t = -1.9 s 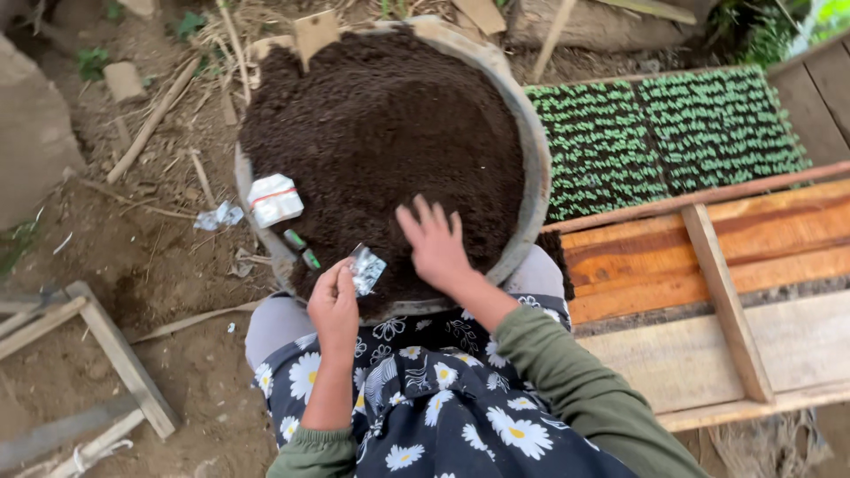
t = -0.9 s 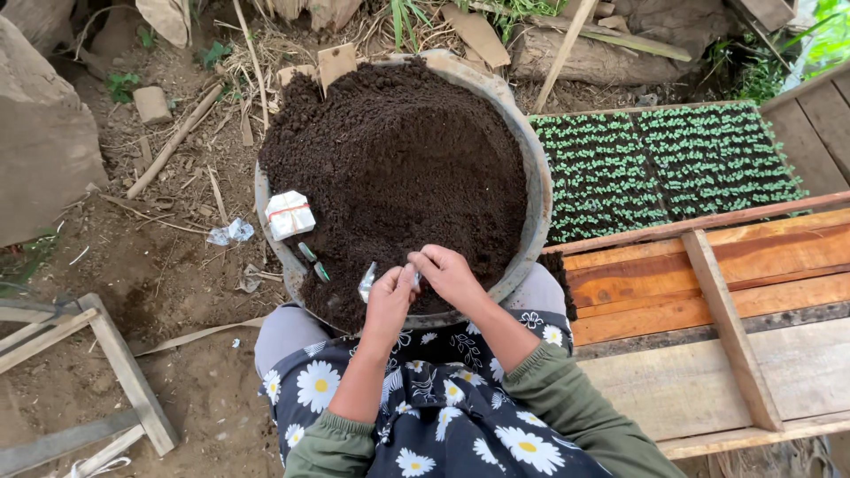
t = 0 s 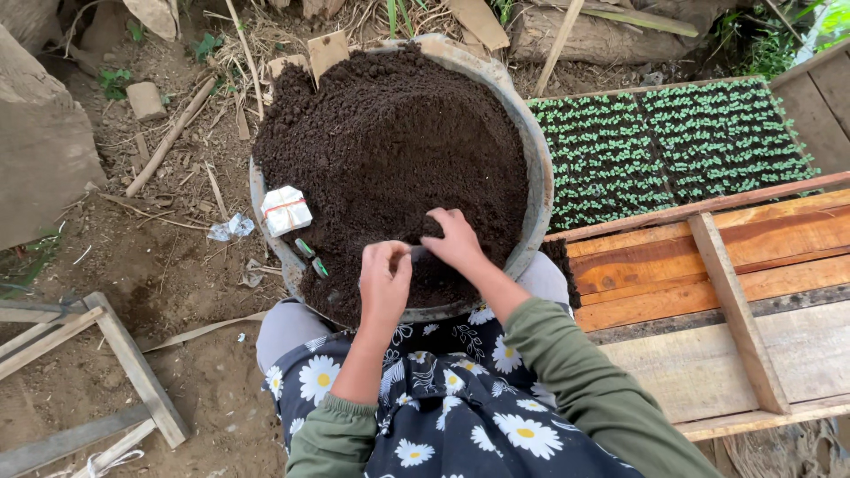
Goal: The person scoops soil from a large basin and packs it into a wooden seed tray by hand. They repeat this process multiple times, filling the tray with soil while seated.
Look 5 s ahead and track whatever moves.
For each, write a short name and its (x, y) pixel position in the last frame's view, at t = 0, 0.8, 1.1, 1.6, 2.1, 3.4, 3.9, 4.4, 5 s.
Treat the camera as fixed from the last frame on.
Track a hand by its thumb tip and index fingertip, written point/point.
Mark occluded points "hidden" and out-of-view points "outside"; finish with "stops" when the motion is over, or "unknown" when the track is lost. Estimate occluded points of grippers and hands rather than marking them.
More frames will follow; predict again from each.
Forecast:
small clear plastic seedling bag: (416, 256) (416, 253) (410, 258) (411, 260) (422, 270) (596, 308) (549, 316) (559, 319) hidden
left hand: (405, 257)/(408, 250) (419, 249)/(417, 236) (400, 238)/(416, 239) (393, 240)/(409, 247) (399, 244)/(423, 261) (361, 266)/(350, 262) (355, 268)/(344, 270) (358, 265)/(353, 265) (361, 269)/(365, 259)
right hand: (418, 238)/(426, 215) (429, 242)/(423, 238) (452, 230)/(461, 212) (429, 253)/(423, 230) (423, 299)/(399, 249) (589, 312)/(591, 308) (547, 328)/(559, 311) (565, 321)/(561, 318) (506, 189)/(505, 175)

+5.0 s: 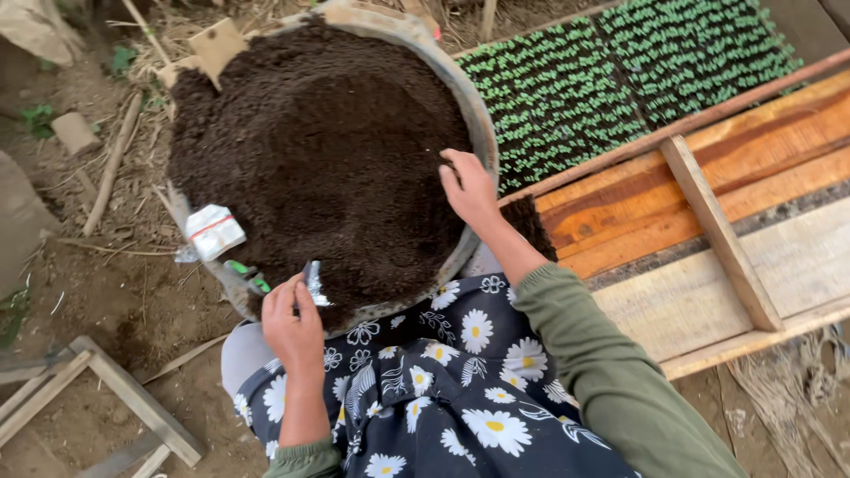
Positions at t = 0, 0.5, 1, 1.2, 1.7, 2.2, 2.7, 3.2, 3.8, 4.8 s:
small clear plastic seedling bag: (312, 280) (309, 279) (327, 279) (354, 278) (355, 277) (361, 266) (355, 257) (356, 255) (345, 265) (375, 263)
left hand: (299, 287)/(301, 276) (291, 281)/(299, 270) (304, 279)/(318, 269) (348, 275)/(355, 282) (330, 268)/(359, 269) (350, 265)/(346, 262) (366, 261)/(362, 259) (327, 247)/(332, 237) (323, 244)/(343, 250) (334, 253)/(365, 252)
right hand: (444, 167)/(443, 151) (323, 250)/(332, 208) (350, 247)/(350, 230) (362, 256)/(369, 277) (366, 264)/(360, 261) (367, 230)/(386, 195) (347, 197)/(348, 196) (353, 241)/(344, 239) (366, 255)/(358, 229) (373, 281)/(360, 264)

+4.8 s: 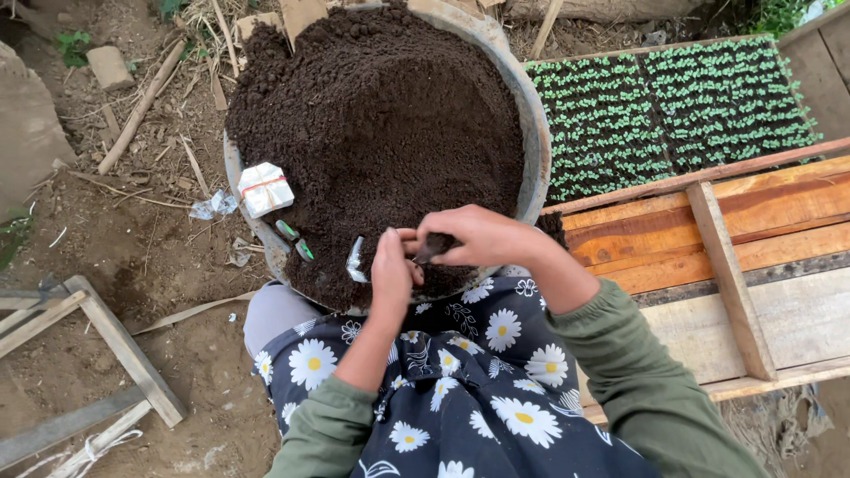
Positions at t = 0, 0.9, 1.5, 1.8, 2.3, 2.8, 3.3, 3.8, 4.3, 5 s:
small clear plastic seedling bag: (430, 247) (614, 284) (545, 296) (543, 295) hidden hidden hidden hidden hidden hidden
small clear plastic seedling bag: hidden hidden (334, 254) (342, 248) (344, 249) (342, 250) (341, 244) (334, 235) (389, 247) (397, 259)
left hand: (387, 231)/(414, 236) (407, 233)/(391, 211) (347, 263)/(324, 262) (350, 248)/(333, 248) (357, 254)/(332, 253) (354, 254)/(331, 250) (335, 247)/(335, 238) (312, 240)/(315, 232) (382, 242)/(392, 255) (385, 247)/(392, 270)
right hand: (433, 263)/(422, 244) (605, 288)/(606, 289) (549, 310)/(556, 294) (545, 306)/(545, 300) (586, 195)/(605, 174) (405, 204)/(413, 159) (386, 263)/(376, 219) (337, 210)/(344, 200) (390, 225)/(392, 234) (399, 237)/(410, 264)

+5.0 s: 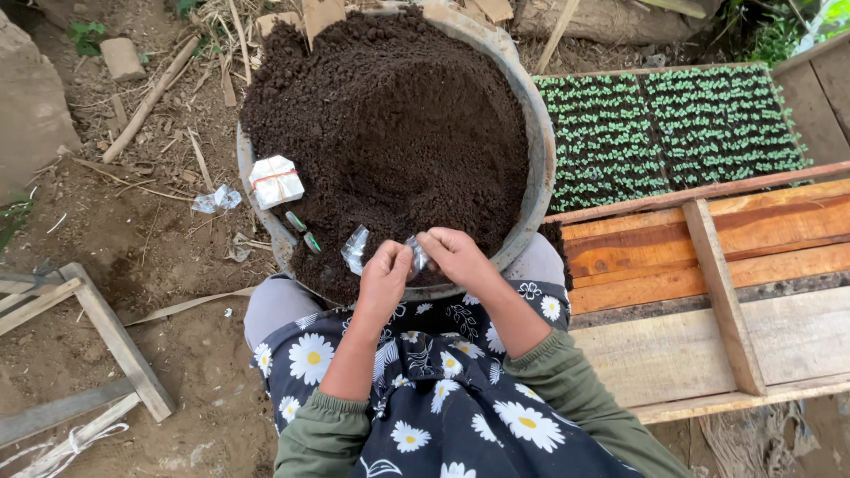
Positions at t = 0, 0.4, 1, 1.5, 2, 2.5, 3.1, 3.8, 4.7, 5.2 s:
small clear plastic seedling bag: (416, 256) (423, 260) (411, 270) (402, 233) (413, 235) (407, 238) (405, 241) (421, 259) (603, 274) (553, 303)
left hand: (404, 244)/(410, 267) (410, 249)/(417, 271) (408, 254)/(419, 249) (409, 239)/(410, 234) (425, 245)/(418, 236) (391, 221)/(408, 223) (393, 218)/(402, 232) (397, 228)/(425, 245) (373, 229)/(365, 212) (339, 239)/(328, 236)
right hand: (420, 235)/(428, 261) (433, 242)/(430, 258) (423, 253)/(413, 246) (423, 205)/(428, 194) (407, 198)/(403, 189) (437, 221)/(450, 197) (423, 227)/(412, 205) (425, 282)/(400, 245) (596, 280)/(598, 275) (546, 304)/(562, 299)

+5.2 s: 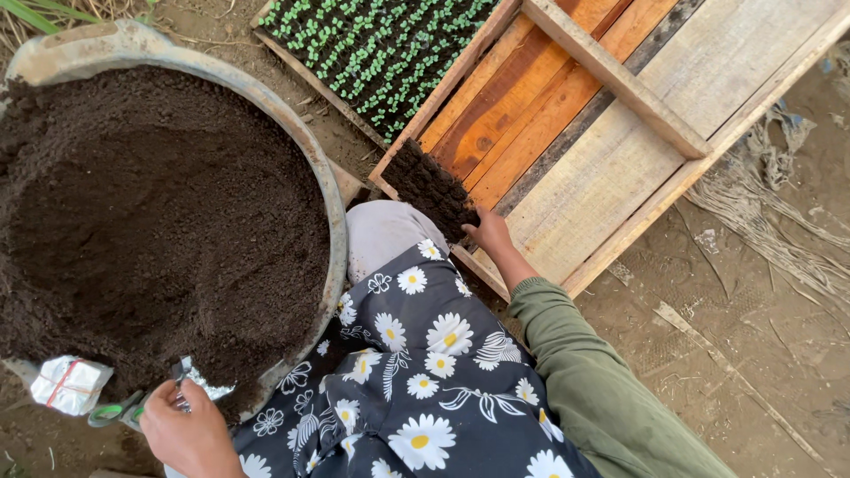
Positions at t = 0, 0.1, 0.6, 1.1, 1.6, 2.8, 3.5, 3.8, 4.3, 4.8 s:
small clear plastic seedling bag: (182, 376) (179, 381) (183, 377) (189, 377) (182, 385) (216, 354) (221, 374) (215, 358) (212, 355) (198, 349)
left hand: (184, 383)/(174, 388) (182, 386)/(181, 390) (180, 384)/(179, 383) (187, 387)/(182, 385) (181, 399)/(177, 394) (198, 360)/(227, 368) (211, 363)/(211, 359) (196, 364)/(197, 366) (228, 353)/(220, 354) (174, 350)/(181, 334)
right hand: (462, 227)/(477, 207) (465, 220)/(479, 206) (464, 209)/(473, 205) (368, 185)/(371, 155) (264, 403)/(211, 344) (201, 330)/(230, 340) (213, 357)/(194, 357) (211, 291)/(222, 241) (145, 300)/(158, 302) (178, 348)/(165, 344)

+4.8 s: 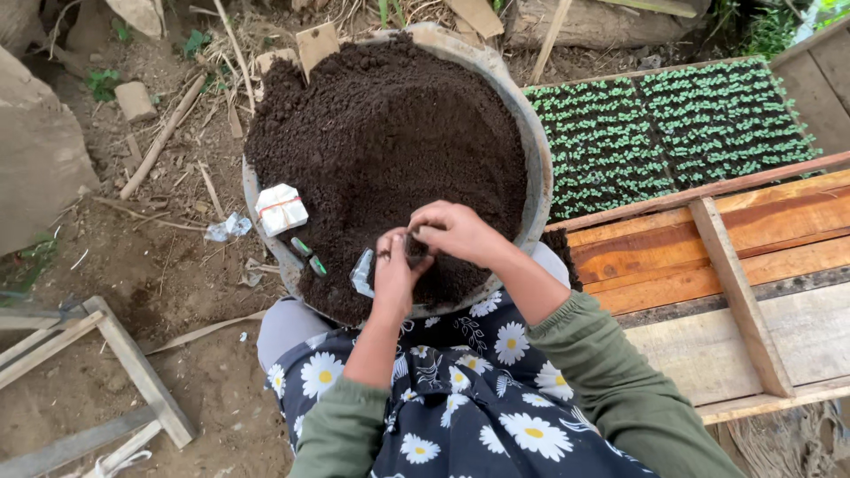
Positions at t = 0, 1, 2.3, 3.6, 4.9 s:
small clear plastic seedling bag: (416, 247) (410, 258) (623, 272) (580, 289) hidden
left hand: (396, 237)/(405, 230) (402, 239)/(407, 249) (370, 251)/(374, 243) (366, 266)/(352, 260) (351, 265)/(349, 266)
right hand: (417, 235)/(408, 227) (419, 255)/(411, 243) (619, 278)/(618, 272) (589, 286)/(602, 273) (402, 270)/(392, 226)

